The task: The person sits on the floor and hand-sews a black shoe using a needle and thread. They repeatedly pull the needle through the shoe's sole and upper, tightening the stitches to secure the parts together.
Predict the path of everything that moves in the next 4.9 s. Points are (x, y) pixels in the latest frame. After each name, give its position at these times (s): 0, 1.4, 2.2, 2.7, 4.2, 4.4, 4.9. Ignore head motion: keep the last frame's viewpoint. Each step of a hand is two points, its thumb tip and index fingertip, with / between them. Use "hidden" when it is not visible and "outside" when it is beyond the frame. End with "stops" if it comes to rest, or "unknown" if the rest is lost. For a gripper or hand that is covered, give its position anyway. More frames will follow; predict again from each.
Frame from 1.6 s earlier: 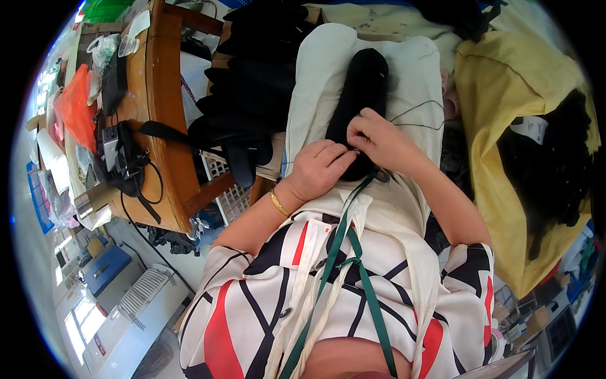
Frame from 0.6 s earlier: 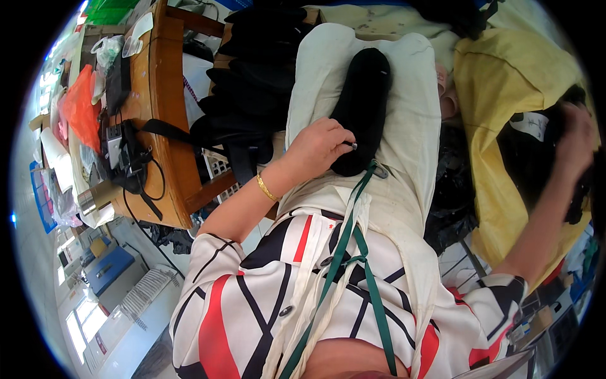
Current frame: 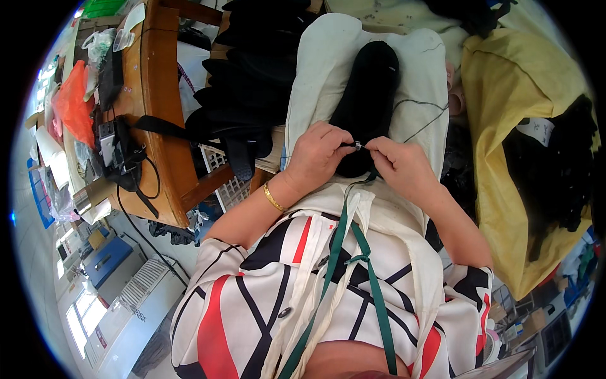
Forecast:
black shoe: (366, 106) (366, 102) (365, 107) (368, 106) (353, 74) (308, 64) (322, 118)
needle with black thread: (365, 147) (353, 142) (493, 82) (578, 111) (464, 117) (564, 165) (515, 132)
left hand: (348, 148)/(347, 141) (349, 153)/(351, 144) (348, 150)/(352, 140) (347, 149)/(350, 142) (312, 120)/(296, 115) (248, 25)/(249, 21) (304, 48)/(294, 54)
right hand: (376, 154)/(373, 148) (358, 140)/(358, 135) (529, 69)/(518, 67) (547, 109)/(540, 93) (464, 124)/(460, 119) (574, 175)/(572, 176) (516, 133)/(515, 130)

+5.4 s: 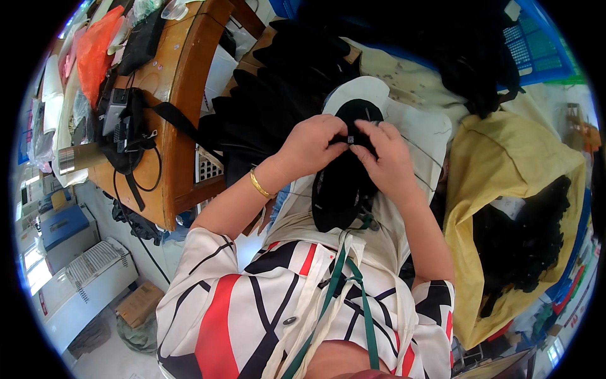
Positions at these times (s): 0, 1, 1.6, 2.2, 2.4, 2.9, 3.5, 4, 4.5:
needle with black thread: (365, 133) (392, 148) (358, 168) (423, 236) (442, 202) (357, 147) stops
left hand: (342, 146)/(342, 133) (350, 153)/(359, 135) (348, 146)/(356, 136) (375, 145)/(359, 134) (369, 137)/(360, 131) (351, 133)/(345, 132) (349, 132)/(344, 138) stops
right hand: (361, 147)/(363, 129) (393, 149)/(401, 158) (367, 176)/(361, 189) (430, 237)/(434, 225) (438, 207)/(439, 197) (360, 160)/(357, 159) (358, 155)/(360, 154) (363, 154)/(364, 153) (359, 151)/(362, 149)

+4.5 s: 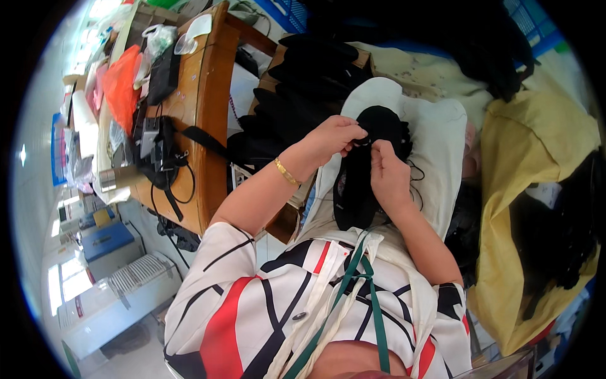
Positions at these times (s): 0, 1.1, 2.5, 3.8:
black shoe: (360, 169) (367, 169) (369, 171) (366, 220)
needle with black thread: (371, 144) (514, 179) (404, 139) (415, 216)
left hand: (365, 132)/(362, 139) (371, 136)/(358, 145) (364, 150)/(372, 131) (408, 203)/(390, 210)
right hand: (374, 151)/(377, 148) (526, 185)/(528, 189) (419, 134)/(409, 147) (423, 218)/(427, 218)

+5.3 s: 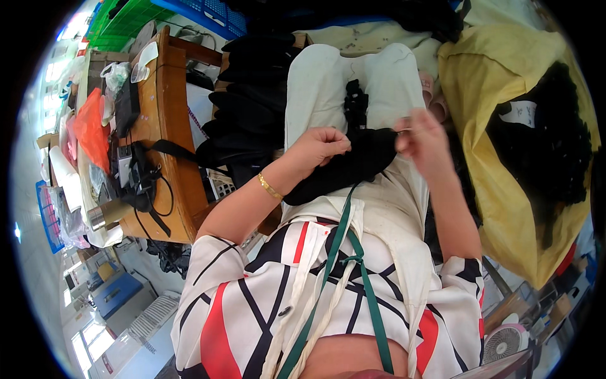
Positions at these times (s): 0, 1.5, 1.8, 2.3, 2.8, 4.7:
needle with black thread: (401, 131) (525, 166) (405, 159) (372, 150) (353, 148) (589, 151)
left hand: (349, 144)/(348, 148) (361, 141)/(358, 129) (361, 139)/(352, 137) (355, 153)/(354, 157) (355, 153)/(354, 154) (365, 141)/(361, 139)
right hand: (412, 120)/(413, 124) (528, 172)/(531, 167) (402, 167)/(408, 160) (382, 158)/(381, 151) (361, 148)/(364, 148) (573, 131)/(569, 119)

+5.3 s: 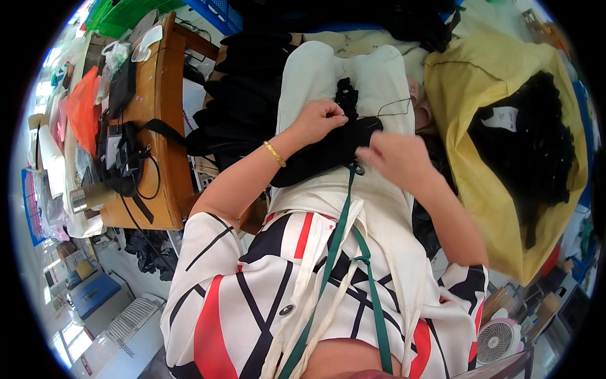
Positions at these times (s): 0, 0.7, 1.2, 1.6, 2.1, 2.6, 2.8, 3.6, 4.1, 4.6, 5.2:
black shoe: (329, 152) (330, 155) (327, 155) (330, 153) (339, 155) (340, 151) (335, 138) (360, 105) (430, 104) hidden hidden
needle with black thread: (381, 121) (383, 117) (381, 112) (381, 115) (388, 126) (428, 129) (411, 123) (399, 96) (472, 106) (492, 139) (397, 127)
metal thread snips on green ribbon: (357, 168) (369, 138) (358, 127) (350, 150) (362, 146) stops
left hand: (346, 120)/(340, 122) (348, 120)/(344, 124) (348, 122)/(345, 126) (348, 119)/(344, 120) (346, 152)/(344, 148) (353, 145)/(345, 145) (346, 149)/(346, 142) (368, 132)/(352, 91) (355, 132)/(365, 104) (344, 122)/(347, 117) (342, 114)/(339, 110)
right hand: (361, 154)/(379, 153) (372, 146)/(377, 140) (360, 134)/(370, 134) (357, 160)/(363, 152) (385, 146)/(381, 140) (434, 136)/(432, 132) (415, 131)/(414, 123) (396, 96)/(388, 100) (479, 105)/(466, 101) (498, 138)/(493, 141) (399, 122)/(396, 128)

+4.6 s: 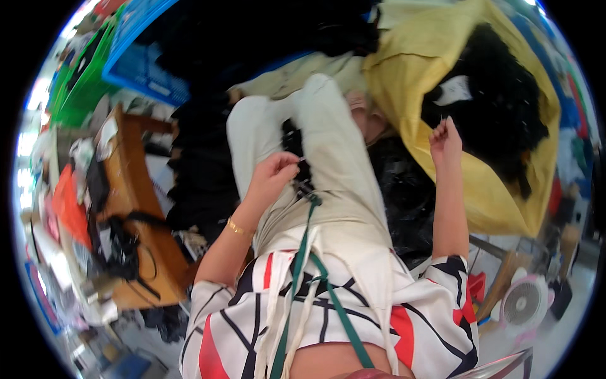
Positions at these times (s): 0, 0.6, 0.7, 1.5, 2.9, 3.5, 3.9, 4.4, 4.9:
needle with black thread: (442, 119) (343, 152) (331, 152) (309, 165) (306, 201) (305, 207) (310, 193) (292, 203) (491, 133)
small black bow with rhinestone: hidden (292, 157) (289, 156) (304, 176) (300, 207) (301, 212) (305, 202) (294, 187) (226, 174)
left hand: (292, 168)/(294, 162) (291, 158)/(287, 155) (287, 158)/(282, 159) (290, 174)/(296, 171) (294, 211)/(296, 200) (297, 215)/(298, 207) (305, 208)/(303, 200) (294, 193)/(292, 185) (226, 175)/(224, 172)
right hand: (448, 116)/(444, 122) (343, 147)/(342, 153) (330, 158)/(331, 154) (306, 169)/(300, 167) (320, 201)/(310, 201) (313, 209)/(306, 207) (312, 199)/(304, 190) (297, 203)/(303, 204) (505, 126)/(501, 130)

